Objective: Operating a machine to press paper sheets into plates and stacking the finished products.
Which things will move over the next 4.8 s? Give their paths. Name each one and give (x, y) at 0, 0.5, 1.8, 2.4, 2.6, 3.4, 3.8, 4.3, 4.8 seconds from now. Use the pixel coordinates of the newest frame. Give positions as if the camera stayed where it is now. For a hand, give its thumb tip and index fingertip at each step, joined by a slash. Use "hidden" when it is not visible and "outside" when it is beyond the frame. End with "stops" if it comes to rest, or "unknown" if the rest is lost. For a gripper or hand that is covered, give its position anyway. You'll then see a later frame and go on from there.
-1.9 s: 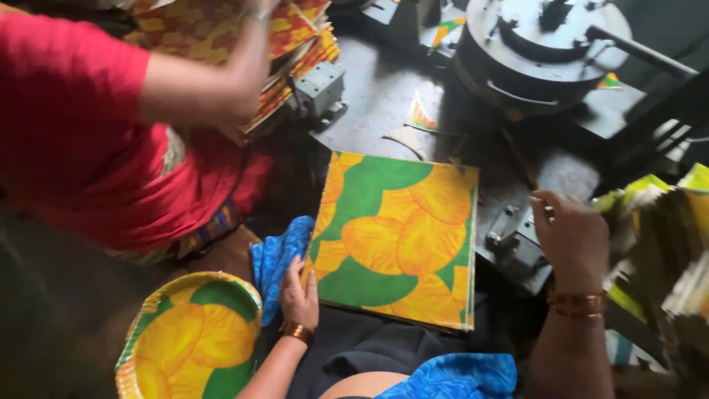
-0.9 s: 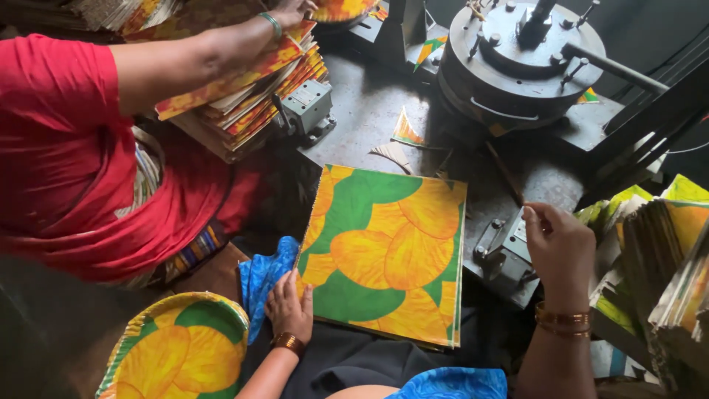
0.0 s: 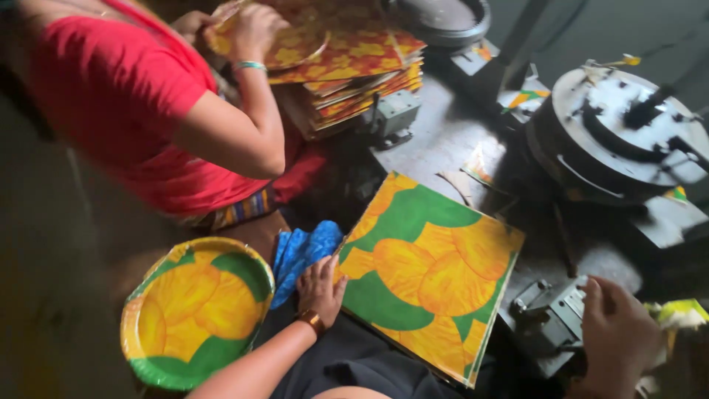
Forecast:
black valve lever: (604, 310) (601, 304) hidden (649, 291) (650, 288) (639, 299) (608, 315) hidden hidden
left hand: (344, 277)/(334, 255) (342, 277)/(331, 256) (335, 276)/(329, 255) (327, 276)/(322, 256) (329, 277)/(323, 256) (341, 287)/(331, 258) (344, 287)/(335, 257) (349, 284)/(337, 256) (352, 285)/(341, 257)

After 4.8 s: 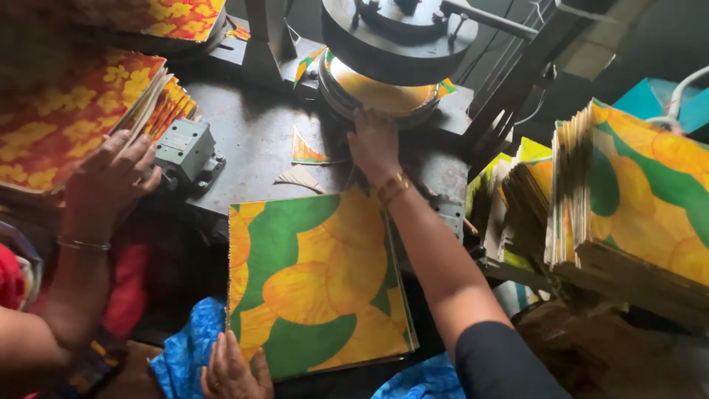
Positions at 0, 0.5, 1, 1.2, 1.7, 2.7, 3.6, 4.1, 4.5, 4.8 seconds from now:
yellow and green paper plate: (382, 93) (379, 85) (277, 291) (258, 322) (222, 338) (218, 355) outside outside outside outside
yellow and green printed paper sheet: (316, 285) (316, 285) (316, 285) (316, 285) (316, 285) (316, 285) (316, 285) (316, 285) (287, 271) (289, 285)
paper offcut with round cutout: (445, 88) (456, 80) (364, 274) (335, 284) (347, 275) (373, 247) (360, 264) (353, 274) stops
left hand: (260, 350)/(227, 334) (255, 341)/(224, 327) (245, 369)/(204, 348) (226, 379)/(183, 371) outside outside outside outside (212, 343)/(195, 333) (209, 346)/(187, 349)
right hand: (349, 132)/(355, 112) (370, 106)/(377, 105) (293, 357)/(294, 346) (345, 323)/(342, 305) (365, 286)/(358, 276) (379, 235)/(382, 235) unknown

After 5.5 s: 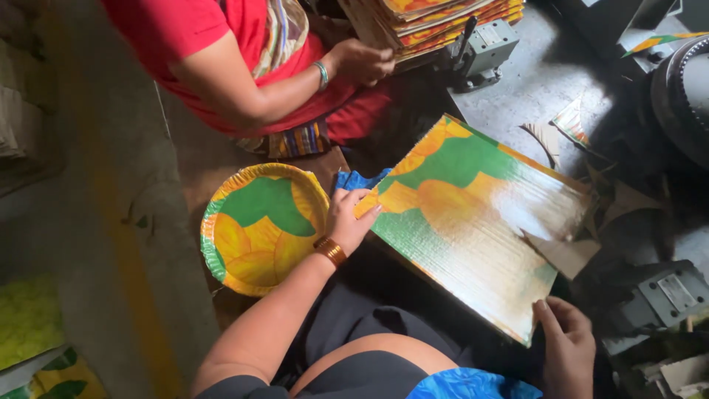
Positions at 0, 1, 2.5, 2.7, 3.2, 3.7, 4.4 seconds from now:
yellow and green printed paper sheet: (476, 222) (612, 205) hidden hidden hidden hidden outside
left hand: (377, 209)/(369, 193) (424, 263)/(427, 246) (421, 251)/(425, 238) (421, 252)/(425, 239) (419, 253)/(423, 240) (418, 250)/(423, 235) (415, 250)/(420, 235)
right hand: (541, 306)/(541, 304) (628, 245)/(623, 245) (614, 208)/(613, 202) (611, 220)/(611, 213) (704, 284)/(681, 268) (620, 303)/(615, 283) (615, 301)/(612, 282)

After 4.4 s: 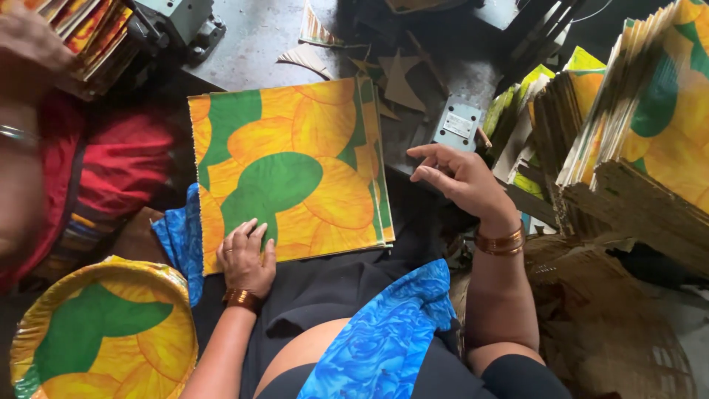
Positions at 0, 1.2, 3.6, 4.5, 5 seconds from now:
left hand: (271, 243)/(264, 226) (270, 243)/(263, 226) (378, 189)/(375, 174) (270, 249)/(266, 251) (265, 248)/(256, 236)
right hand: (422, 169)/(413, 153) (420, 170)/(412, 153) (428, 86)/(424, 82) (386, 85)/(413, 74) (393, 100)/(402, 94)

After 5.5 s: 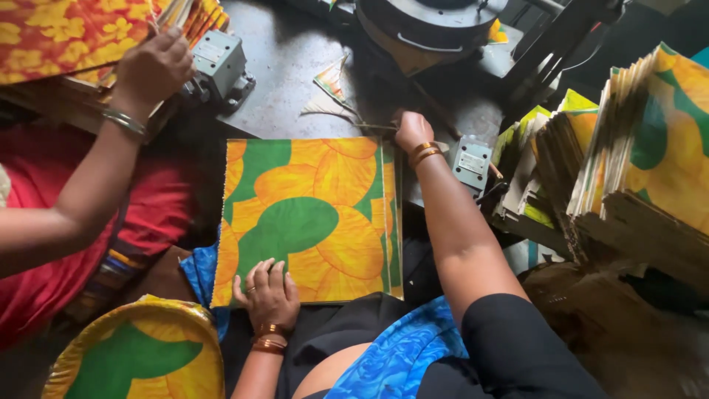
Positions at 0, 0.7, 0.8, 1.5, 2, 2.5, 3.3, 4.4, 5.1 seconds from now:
yellow and green printed paper sheet: (421, 53) (421, 53) (421, 53) (421, 53) (421, 53) (421, 53) (421, 53) (412, 38) (263, 215)
black valve lever: (495, 191) hidden hidden hidden (479, 163) (482, 161) (476, 199) stops
paper offcut with round cutout: (382, 124) (599, 235) (627, 280) hidden hidden hidden hidden hidden hidden
left hand: (288, 277)/(282, 265) (262, 294)/(258, 283) (254, 298)/(250, 287) (283, 288)/(275, 271) (282, 281)/(276, 264) (282, 280)/(273, 264) (288, 280)/(279, 263) (290, 275)/(279, 259) (248, 270)/(215, 261)
right hand: (397, 130)/(394, 120) (703, 301)/outside outside (468, 164)/(475, 147) (459, 133)/(464, 137) (464, 134)/(467, 137) (399, 156)/(410, 144) (383, 58)/(402, 52) (316, 295)/(297, 282)

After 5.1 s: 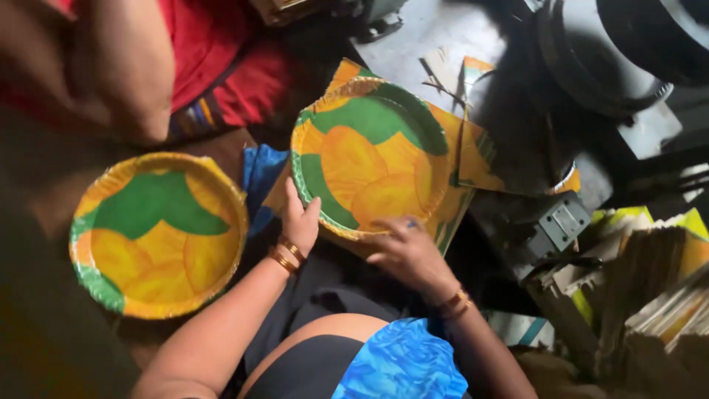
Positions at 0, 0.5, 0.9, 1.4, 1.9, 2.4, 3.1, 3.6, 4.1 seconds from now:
yellow and green printed paper sheet: (371, 158) (185, 251) (167, 251) (187, 240) stops
yellow and green printed paper sheet: (449, 199) (449, 199) (449, 199) (449, 199) (402, 178) (404, 180) (571, 126) (650, 109) hidden
left hand: (318, 199)/(294, 174) (116, 284)/(90, 272) (109, 299)/(84, 294) (270, 199)/(253, 175) (294, 219)/(286, 209) (301, 214)/(297, 198) (341, 241)/(340, 225) stops
right hand: (372, 259)/(364, 237) (455, 182)/(466, 161) (424, 218)/(430, 197) (441, 249)/(453, 233) (443, 260)/(459, 237) (460, 263)/(477, 247) (559, 148)/(551, 150) (598, 107)/(594, 106) unknown

